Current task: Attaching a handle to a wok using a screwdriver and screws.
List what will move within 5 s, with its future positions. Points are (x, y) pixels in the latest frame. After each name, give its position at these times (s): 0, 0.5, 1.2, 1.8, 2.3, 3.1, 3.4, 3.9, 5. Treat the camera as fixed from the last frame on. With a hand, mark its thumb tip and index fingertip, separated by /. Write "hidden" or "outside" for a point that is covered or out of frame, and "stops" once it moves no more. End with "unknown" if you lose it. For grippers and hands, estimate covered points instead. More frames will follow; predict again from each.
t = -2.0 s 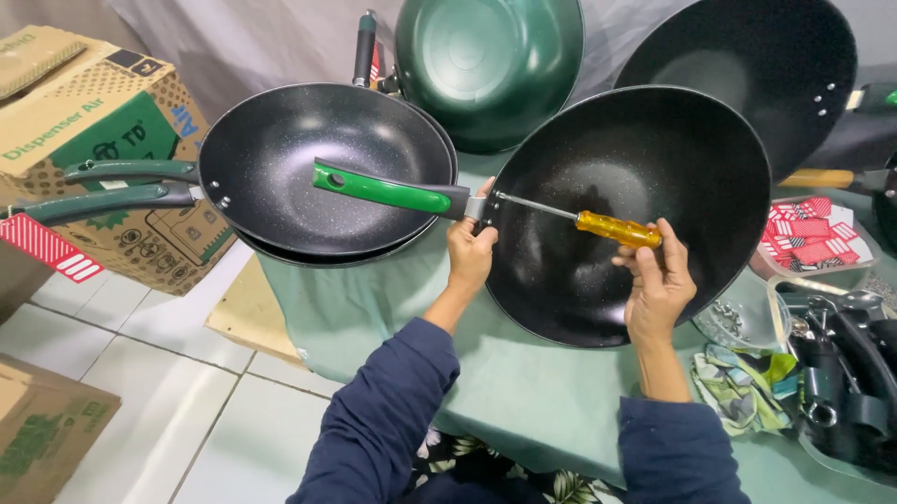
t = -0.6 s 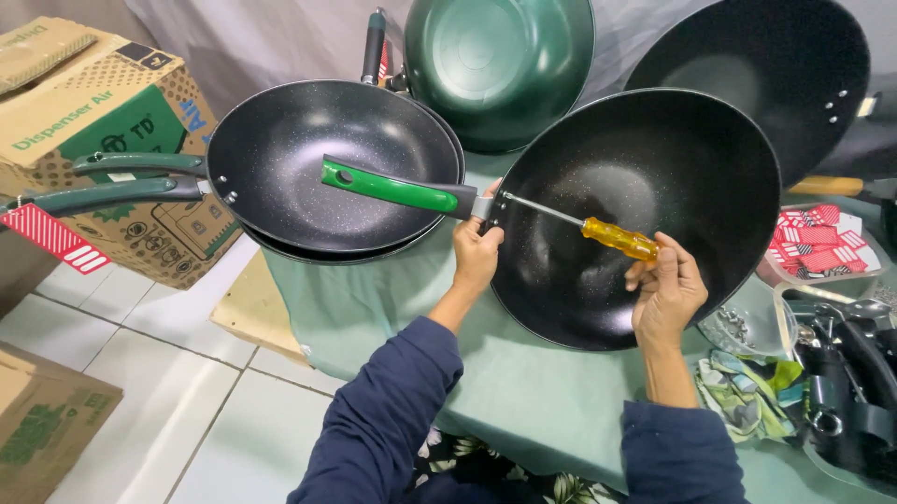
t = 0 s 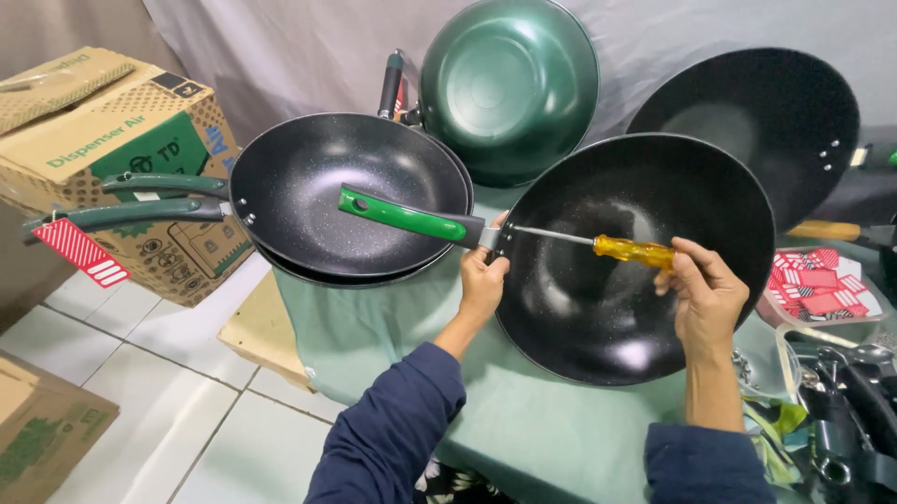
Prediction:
yellow-handled screwdriver: (603, 245) (596, 249) (592, 256) (589, 254) (591, 255) (588, 264) (589, 261) (583, 264) (591, 264)
left hand: (504, 267)/(509, 217) (498, 267)/(504, 228) (496, 270)/(501, 221) (494, 274)/(498, 226) (497, 275)/(502, 228) (496, 278)/(505, 262) (496, 276)/(503, 269) (495, 275)/(500, 270) (498, 278)/(504, 251)
right hand: (679, 258)/(677, 242) (669, 274)/(666, 247) (664, 265)/(651, 260) (662, 266)/(652, 255) (649, 276)/(652, 249) (654, 272)/(645, 266) (645, 279)/(645, 257) (639, 282)/(634, 264) (656, 274)/(652, 260)

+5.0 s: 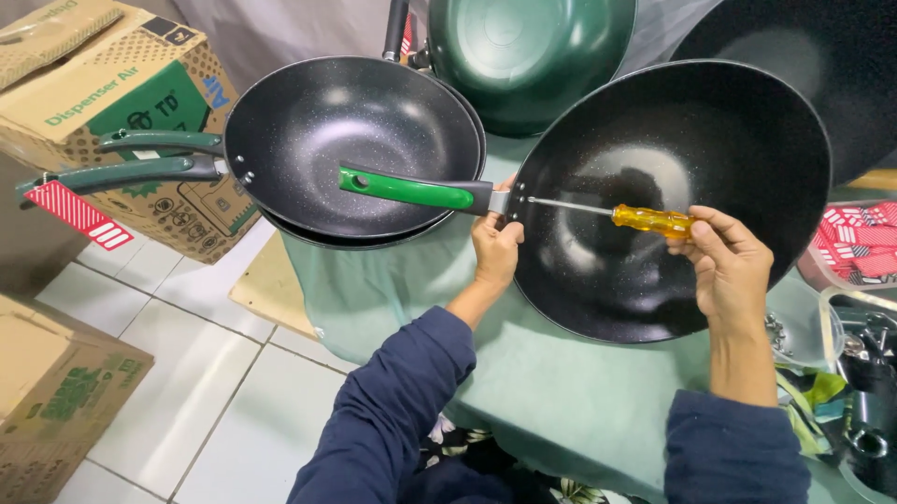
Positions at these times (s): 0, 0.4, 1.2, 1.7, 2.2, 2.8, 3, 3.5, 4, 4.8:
left hand: (517, 232)/(524, 202) (518, 232)/(519, 184) (521, 214)/(518, 183) (496, 194)/(516, 177) stops
right hand: (699, 226)/(695, 209) (693, 227)/(691, 211) (686, 247)/(684, 216) (686, 241)/(678, 223) (687, 238)/(674, 225) (680, 244)/(679, 213) (697, 229)/(686, 220) (692, 230)/(688, 214) (683, 243)/(686, 216) (693, 233)/(687, 216)

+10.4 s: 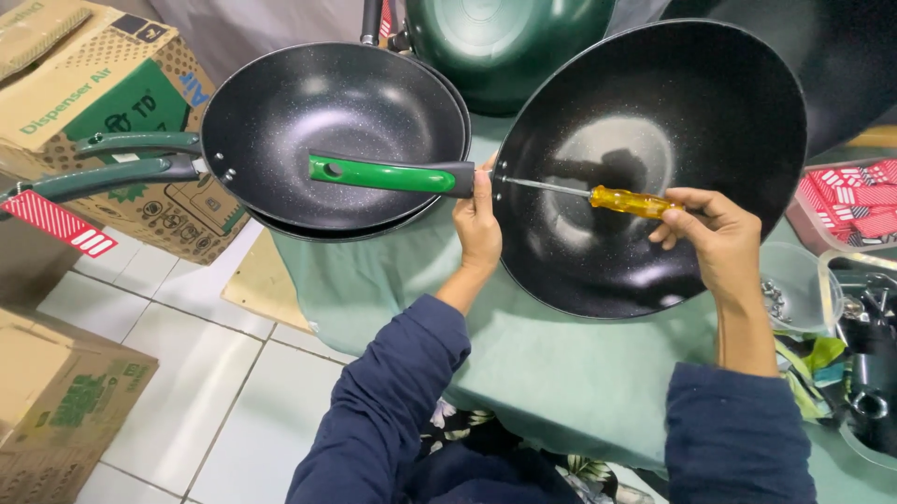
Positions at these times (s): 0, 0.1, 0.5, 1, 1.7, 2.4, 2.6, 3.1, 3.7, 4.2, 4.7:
black wok with bright green handle: (649, 167) (648, 167) (649, 165) (651, 169) (659, 181) stops
right hand: (670, 216)/(670, 193) (668, 217)/(665, 196) (666, 217)/(671, 182) (666, 219)/(669, 188) (674, 216)/(675, 185) (681, 208)/(681, 179) (683, 206)/(676, 185) (682, 204)/(672, 193) (675, 216)/(674, 194) (679, 215)/(682, 176) (689, 202)/(675, 190)

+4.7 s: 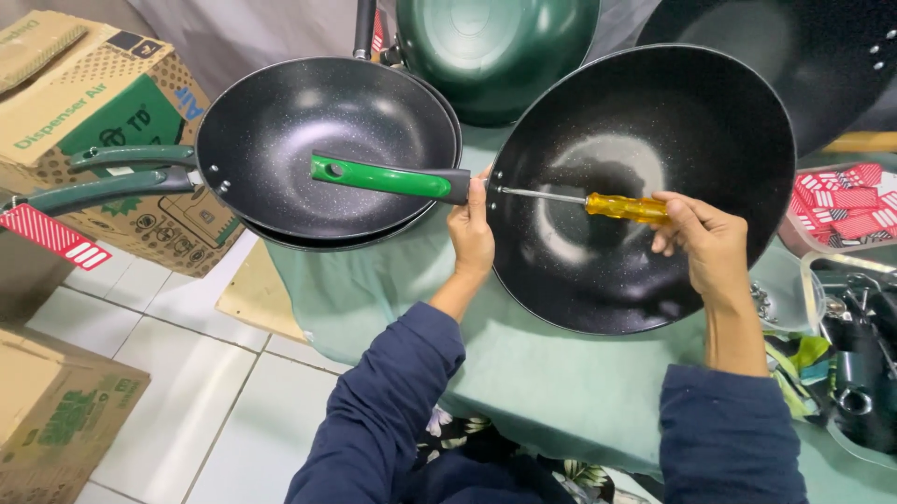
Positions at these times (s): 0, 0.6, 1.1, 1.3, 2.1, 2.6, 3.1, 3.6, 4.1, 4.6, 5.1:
right hand: (672, 205)/(658, 194) (667, 217)/(662, 190) (662, 220)/(659, 186) (664, 218)/(662, 189) (664, 220)/(664, 189) (660, 225)/(654, 197) (658, 221)/(653, 203) (656, 225)/(654, 203) (663, 217)/(654, 198) (674, 214)/(668, 193) (676, 215)/(671, 192)

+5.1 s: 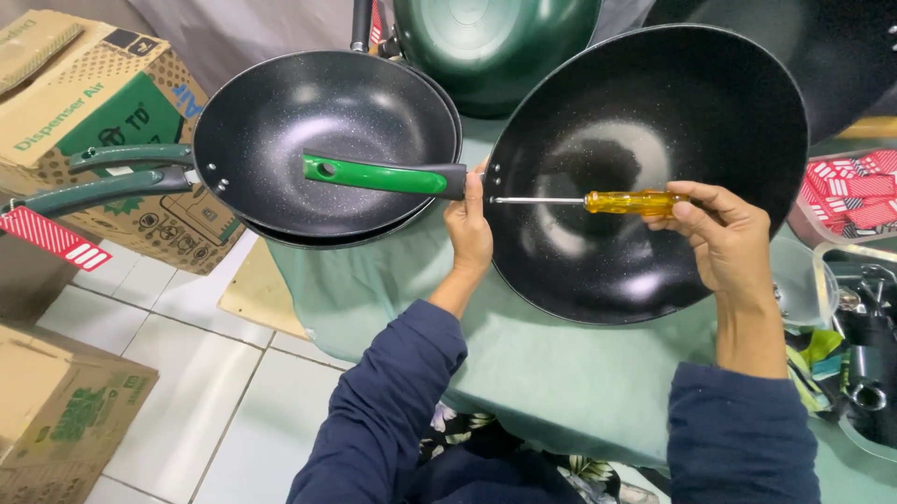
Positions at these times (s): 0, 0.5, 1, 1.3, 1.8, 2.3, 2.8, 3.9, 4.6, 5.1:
right hand: (679, 208)/(674, 184) (673, 208)/(668, 183) (669, 221)/(667, 183) (667, 225)/(660, 192) (664, 231)/(658, 192) (662, 232)/(658, 194) (662, 235)/(659, 199) (661, 227)/(657, 195) (665, 213)/(658, 200) (666, 216)/(659, 203)

